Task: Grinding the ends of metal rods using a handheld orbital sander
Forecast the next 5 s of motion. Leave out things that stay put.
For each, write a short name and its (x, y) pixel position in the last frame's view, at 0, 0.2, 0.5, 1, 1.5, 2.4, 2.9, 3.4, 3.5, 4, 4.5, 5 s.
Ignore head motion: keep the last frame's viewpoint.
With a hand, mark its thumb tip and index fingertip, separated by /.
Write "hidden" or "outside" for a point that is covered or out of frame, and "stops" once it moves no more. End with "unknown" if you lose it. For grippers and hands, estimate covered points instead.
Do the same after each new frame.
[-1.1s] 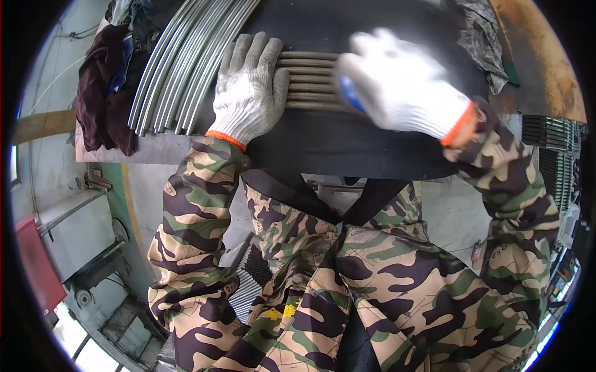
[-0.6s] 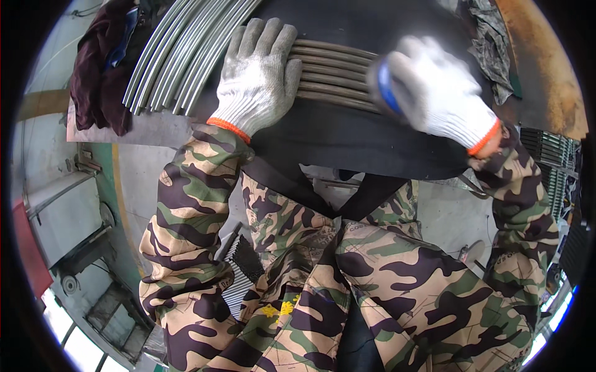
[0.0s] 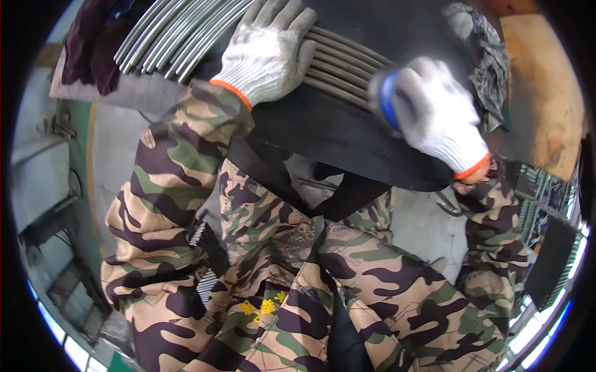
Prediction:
blue handheld orbital sander: (395, 99) (365, 64) (381, 75) (377, 79) (358, 75) (374, 87) (390, 92) (407, 80) (411, 76) (406, 86) (403, 58) (361, 78)
bunch of seven metal rods: (343, 69) (334, 65) (339, 68) (340, 66) (326, 60) (342, 59) (350, 67) (350, 61) (347, 58) (350, 61) (346, 61) (328, 50)
left hand: (302, 38)/(308, 8) (307, 40)/(303, 5) (309, 43)/(303, 12) (316, 47)/(312, 16) (309, 43)/(304, 14) (319, 38)/(312, 14) (306, 35)/(309, 13) (335, 41)/(333, 13) (332, 33)/(327, 8) (336, 46)/(331, 12) (339, 48)/(335, 19) (300, 30)/outside
right hand: (401, 94)/(402, 85) (372, 54)/(372, 42) (379, 63)/(381, 55) (377, 69)/(378, 62) (357, 60)/(359, 49) (370, 74)/(372, 66) (389, 80)/(387, 65) (411, 69)/(411, 57) (412, 69)/(413, 59) (411, 75)/(413, 63) (406, 55)/(407, 41) (371, 67)/(371, 52)

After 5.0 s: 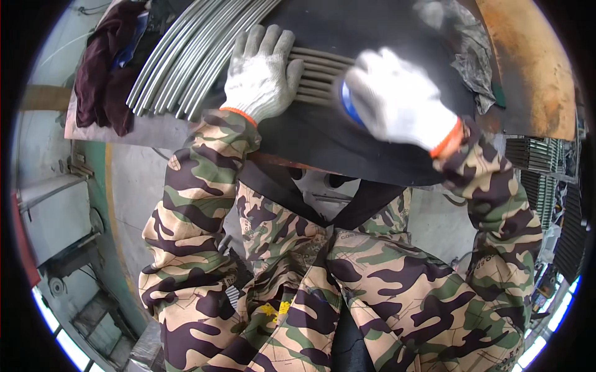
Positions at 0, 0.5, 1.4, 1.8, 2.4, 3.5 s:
blue handheld orbital sander: (356, 100) (362, 58) (332, 83) (369, 73) (398, 112) (430, 80)
bunch of seven metal rods: (324, 77) (333, 82) (312, 74) (336, 79) (341, 86) (330, 96)
left hand: (297, 62)/(293, 33) (307, 66)/(304, 35) (302, 58)/(301, 32) (307, 54)/(304, 33) (290, 56)/(289, 37) (281, 86)/(276, 55)
right hand: (363, 88)/(361, 74) (362, 52)/(360, 39) (336, 68)/(338, 57) (372, 65)/(378, 57) (400, 100)/(401, 88) (433, 68)/(437, 63)

